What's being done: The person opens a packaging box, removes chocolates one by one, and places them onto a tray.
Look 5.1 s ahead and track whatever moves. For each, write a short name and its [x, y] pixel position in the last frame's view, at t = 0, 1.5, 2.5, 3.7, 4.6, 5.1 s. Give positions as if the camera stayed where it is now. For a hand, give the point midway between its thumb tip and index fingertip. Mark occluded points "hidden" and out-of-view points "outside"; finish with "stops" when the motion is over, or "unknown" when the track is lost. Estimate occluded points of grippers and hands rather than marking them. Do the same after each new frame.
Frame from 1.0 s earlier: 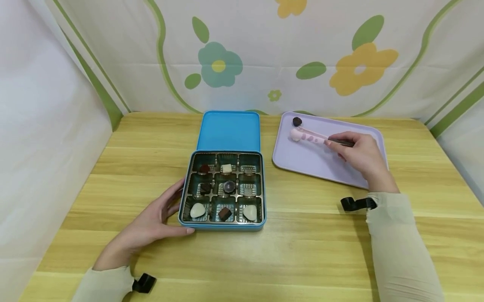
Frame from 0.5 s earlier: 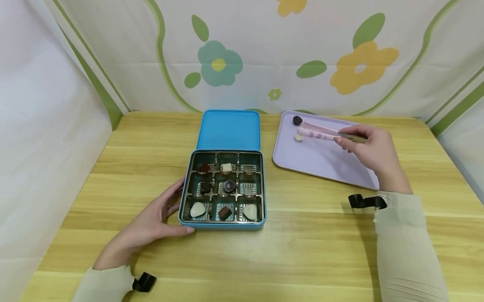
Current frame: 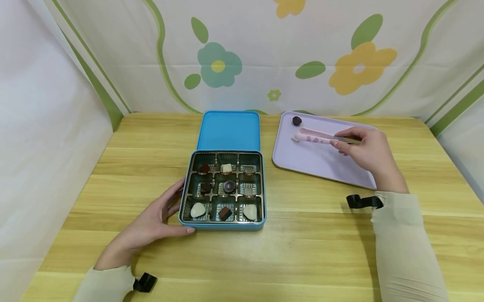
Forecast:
pink-tipped tongs: [327, 138] [320, 135] [323, 137] [325, 137] [314, 141] [332, 136]
small round white chocolate: [295, 138] [294, 134] [296, 133] [295, 137] [286, 138] [313, 134]
right hand: [336, 139] [327, 137] [333, 139] [333, 137] [322, 141] [341, 135]

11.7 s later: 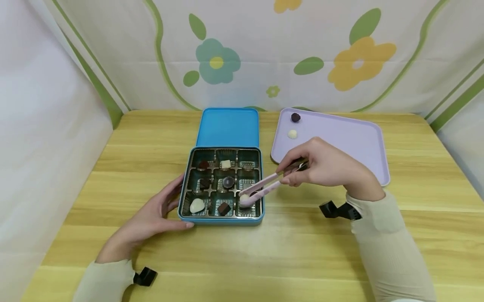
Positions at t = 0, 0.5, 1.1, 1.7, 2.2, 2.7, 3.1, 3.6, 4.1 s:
pink-tipped tongs: [271, 182] [276, 176] [317, 147] [322, 149] [324, 147] [313, 149] [313, 149] [314, 150] [317, 152]
white heart-shaped chocolate: [245, 199] [246, 190] [282, 148] [292, 152] [285, 150] [286, 149] [286, 149] [283, 152] [289, 154]
right hand: [281, 180] [289, 174] [329, 147] [334, 149] [334, 147] [321, 150] [322, 149] [321, 149] [326, 151]

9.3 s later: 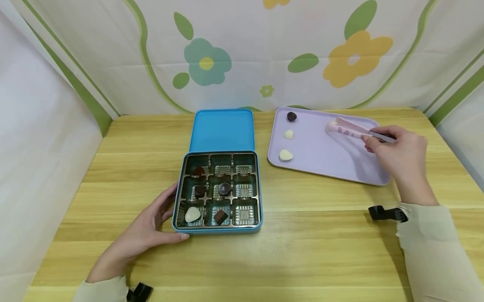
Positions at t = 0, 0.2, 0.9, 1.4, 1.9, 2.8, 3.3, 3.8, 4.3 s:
pink-tipped tongs: [358, 131] [359, 131] [364, 128] [364, 129] [359, 130] [353, 129] [334, 128] [284, 157] [253, 175]
right hand: [371, 134] [372, 132] [375, 131] [374, 133] [370, 135] [368, 131] [346, 132] [296, 161] [260, 176]

